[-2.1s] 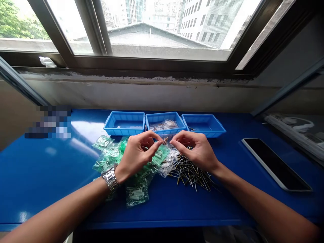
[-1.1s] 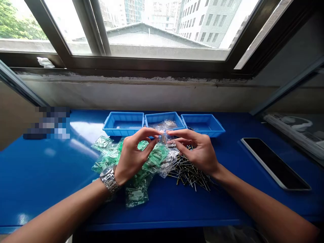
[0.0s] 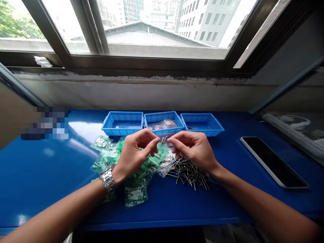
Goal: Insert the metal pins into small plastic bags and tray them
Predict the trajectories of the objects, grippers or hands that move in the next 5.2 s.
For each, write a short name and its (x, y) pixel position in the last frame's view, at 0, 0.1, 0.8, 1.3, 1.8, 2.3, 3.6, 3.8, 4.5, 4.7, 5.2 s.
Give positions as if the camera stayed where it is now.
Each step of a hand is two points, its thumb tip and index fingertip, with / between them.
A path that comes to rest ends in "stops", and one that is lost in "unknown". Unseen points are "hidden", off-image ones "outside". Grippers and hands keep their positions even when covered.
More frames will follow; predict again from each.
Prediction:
small clear bag of pins: (164, 140) (164, 139) (164, 136) (166, 140) (168, 125) hidden hidden hidden hidden hidden hidden
small clear bag of pins: hidden hidden hidden hidden hidden (172, 149) (170, 128) (167, 134) (165, 138) (165, 139) (165, 141)
left hand: (163, 140)/(160, 144) (162, 140)/(161, 142) (159, 139)/(160, 134) (160, 139)/(157, 146) (160, 139)/(158, 146) (161, 141)/(159, 147) (160, 138)/(160, 140) (162, 141)/(161, 143) (162, 142)/(161, 145) (163, 143)/(161, 146) (163, 144)/(162, 147)
right hand: (170, 142)/(168, 143) (170, 141)/(168, 142) (173, 140)/(167, 130) (173, 139)/(173, 147) (178, 128)/(173, 131) (174, 147)/(181, 146) (178, 131)/(182, 134) (173, 135)/(177, 136) (171, 139)/(171, 140) (169, 141)/(173, 145) (168, 146)/(171, 147)

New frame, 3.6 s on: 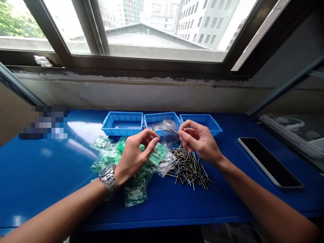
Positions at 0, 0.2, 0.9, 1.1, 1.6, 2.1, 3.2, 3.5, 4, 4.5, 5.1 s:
small clear bag of pins: (171, 129) (167, 135) (165, 138) (166, 139) (165, 142) (166, 142) (166, 137) (166, 140) (166, 140) (166, 140) (165, 135)
left hand: (161, 138)/(160, 141) (163, 141)/(161, 144) (163, 143)/(161, 145) (163, 143)/(161, 147) (163, 145)/(162, 148) (163, 143)/(163, 143) (160, 142)/(161, 136) (162, 142)/(162, 141) (163, 142)/(160, 147) (163, 141)/(161, 143) (161, 141)/(162, 133)
right hand: (178, 132)/(182, 135) (174, 136)/(177, 137) (171, 139)/(171, 141) (170, 142)/(173, 146) (168, 146)/(171, 147) (170, 143)/(169, 144) (174, 141)/(168, 132) (172, 141)/(168, 138) (171, 141)/(171, 148) (171, 139)/(168, 141) (173, 140)/(168, 130)

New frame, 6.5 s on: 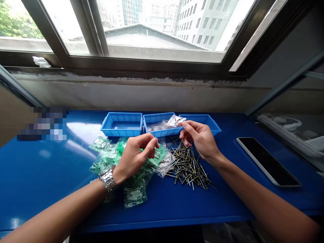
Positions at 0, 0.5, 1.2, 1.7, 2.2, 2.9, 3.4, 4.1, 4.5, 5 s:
small clear bag of pins: (176, 122) (168, 125) hidden hidden hidden hidden hidden hidden hidden hidden
small green bag of parts: (159, 155) (159, 155) (159, 155) (160, 153) (162, 137) (161, 135) (163, 138) (164, 133) (164, 137) (164, 139)
left hand: (159, 140)/(158, 150) (158, 139)/(158, 151) (158, 140)/(158, 151) (156, 139)/(156, 149) (152, 133)/(153, 138) (158, 137)/(153, 141) (159, 137)/(155, 141) (154, 136)/(156, 133) (157, 138)/(154, 141) (160, 139)/(155, 143)
right hand: (182, 122)/(177, 126) (173, 138)/(171, 142) (174, 157)/(171, 158) (161, 153)/(162, 145) (169, 140)/(174, 140) (168, 138)/(170, 141) (171, 138)/(167, 139) (173, 139)/(168, 128) (171, 139)/(168, 139) (172, 139)/(179, 146)

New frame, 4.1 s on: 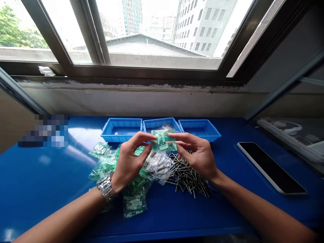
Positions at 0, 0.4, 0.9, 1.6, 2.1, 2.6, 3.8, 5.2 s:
small green bag of parts: (164, 140) (164, 144) (164, 146) (163, 141) (160, 143) (123, 129) (122, 132) (122, 132)
brass-tipped metal pin: hidden hidden hidden hidden hidden hidden (175, 148) (162, 156)
left hand: (154, 143)/(157, 139) (157, 145)/(155, 147) (161, 145)/(155, 150) (154, 143)/(156, 139) (151, 138)/(147, 146) (121, 117)/(118, 121) (150, 143)/(152, 142) (162, 158)/(164, 157)
right hand: (173, 145)/(168, 134) (171, 146)/(169, 145) (172, 146)/(179, 153) (172, 143)/(168, 136) (173, 145)/(172, 154) (185, 133)/(181, 141) (181, 148)/(183, 151) (163, 162)/(161, 161)

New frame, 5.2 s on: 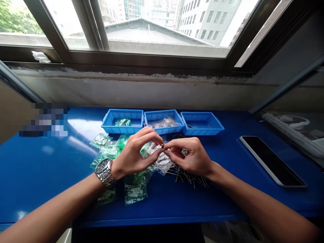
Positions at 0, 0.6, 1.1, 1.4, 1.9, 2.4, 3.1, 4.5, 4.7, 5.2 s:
brass-tipped metal pin: (163, 147) (166, 149) (165, 149) (163, 144) (165, 148) (164, 148) (165, 145) (163, 146) (164, 147) (193, 113)
left hand: (163, 149)/(165, 148) (163, 152)/(165, 150) (164, 150)/(165, 148) (161, 146)/(162, 145) (162, 149)/(164, 148) (163, 150)/(164, 149) (162, 148)/(164, 146) (163, 148)/(163, 146) (164, 150)/(164, 148) (160, 143)/(163, 139)
right hand: (164, 153)/(162, 152) (169, 150)/(168, 151) (162, 154)/(163, 153) (166, 148)/(166, 148) (168, 149)/(168, 148) (163, 155)/(163, 154) (169, 148)/(168, 147) (164, 151)/(164, 149) (162, 155)/(160, 152) (193, 119)/(193, 121)

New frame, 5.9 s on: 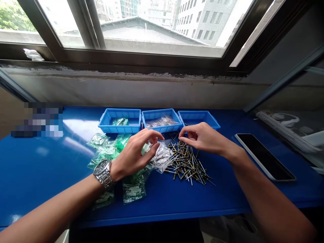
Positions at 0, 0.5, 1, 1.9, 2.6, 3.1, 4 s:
brass-tipped metal pin: hidden (173, 145) (173, 145) (163, 141) (162, 144) (163, 147) (162, 142)
left hand: (159, 143)/(164, 140) (160, 145)/(164, 142) (160, 146)/(165, 145) (162, 144)/(161, 144) (163, 147)/(162, 144) (164, 150)/(165, 148) (161, 144)/(161, 142)
right hand: (180, 139)/(181, 141) (176, 145)/(176, 146) (178, 145)/(180, 148) (165, 142)/(167, 143) (162, 149)/(162, 148) (165, 149)/(165, 148) (165, 145)/(165, 145)

